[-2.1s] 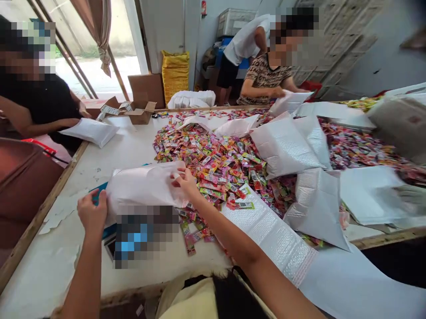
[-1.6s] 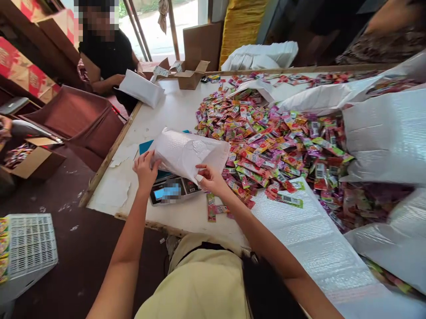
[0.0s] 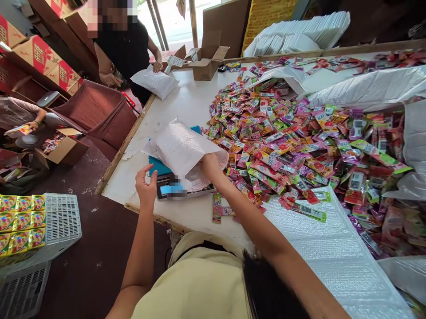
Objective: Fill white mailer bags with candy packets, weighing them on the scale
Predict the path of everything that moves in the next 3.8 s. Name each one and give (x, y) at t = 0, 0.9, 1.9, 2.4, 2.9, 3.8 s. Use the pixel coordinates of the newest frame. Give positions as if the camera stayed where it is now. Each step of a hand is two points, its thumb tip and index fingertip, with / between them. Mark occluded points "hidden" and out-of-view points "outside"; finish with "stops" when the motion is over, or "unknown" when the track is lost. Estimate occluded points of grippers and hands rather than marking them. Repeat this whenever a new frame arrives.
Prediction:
white bubble mailer bag: hidden (185, 150) (174, 149) (180, 156) stops
handful of candy packets: hidden hidden hidden (240, 173) (281, 173) hidden
left hand: (156, 171)/(153, 165) (156, 176)/(157, 174) unknown

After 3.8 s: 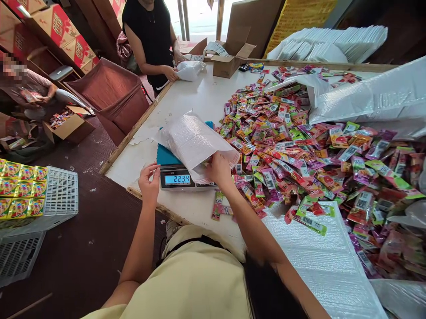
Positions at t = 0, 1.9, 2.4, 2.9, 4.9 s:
white bubble mailer bag: (196, 144) (188, 91) (177, 64) stops
white bubble mailer bag: hidden outside (381, 99) (188, 126) hidden
left hand: (159, 168)/(160, 166) (203, 107)/(196, 102) (269, 179)/(268, 156) (159, 131)/(166, 136) (156, 152)/(155, 149)
right hand: (211, 165)/(210, 158) outside unknown

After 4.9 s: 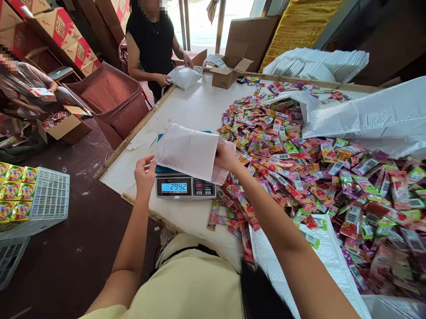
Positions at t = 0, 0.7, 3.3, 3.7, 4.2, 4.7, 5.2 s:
left hand: (155, 160)/(154, 157) (152, 163)/(152, 160) (147, 169)/(148, 167) stops

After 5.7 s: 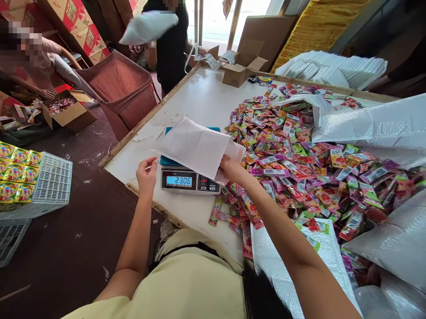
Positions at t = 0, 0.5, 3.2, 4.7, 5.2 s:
white bubble mailer bag: (199, 150) (209, 71) stops
white bubble mailer bag: (394, 239) (394, 239) (421, 100) (199, 140) (199, 141)
right hand: (222, 167)/(212, 169) (275, 176)/(262, 164) unknown

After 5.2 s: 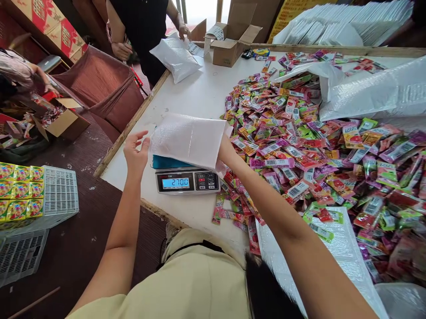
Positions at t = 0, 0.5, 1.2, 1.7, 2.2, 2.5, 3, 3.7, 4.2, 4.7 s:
purple and orange candy packets: hidden hidden hidden hidden hidden (224, 145) (305, 151) hidden hidden hidden
left hand: (148, 139)/(147, 133) (146, 147)/(146, 143) (149, 149)/(150, 146) (149, 151)/(150, 148) (142, 157)/(143, 154) (145, 155)/(146, 152) (149, 156)/(150, 154) (150, 155)/(152, 151) (144, 158)/(145, 155) (142, 161)/(143, 159)

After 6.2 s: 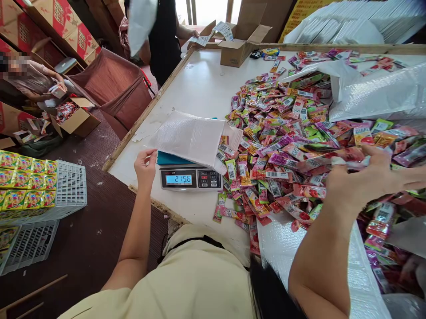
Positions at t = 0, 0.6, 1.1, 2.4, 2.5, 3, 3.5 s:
green-tipped candy packet: hidden (273, 148) (224, 141) hidden hidden hidden hidden
green and pink candy packet: hidden hidden hidden (254, 143) (245, 141) hidden hidden
right hand: (334, 158)/(355, 148) (268, 157)/(268, 152) (216, 152)/(206, 143) (275, 140)/(282, 140) (260, 141)/(266, 140) (236, 148)/(238, 138) (275, 162)/(275, 159)

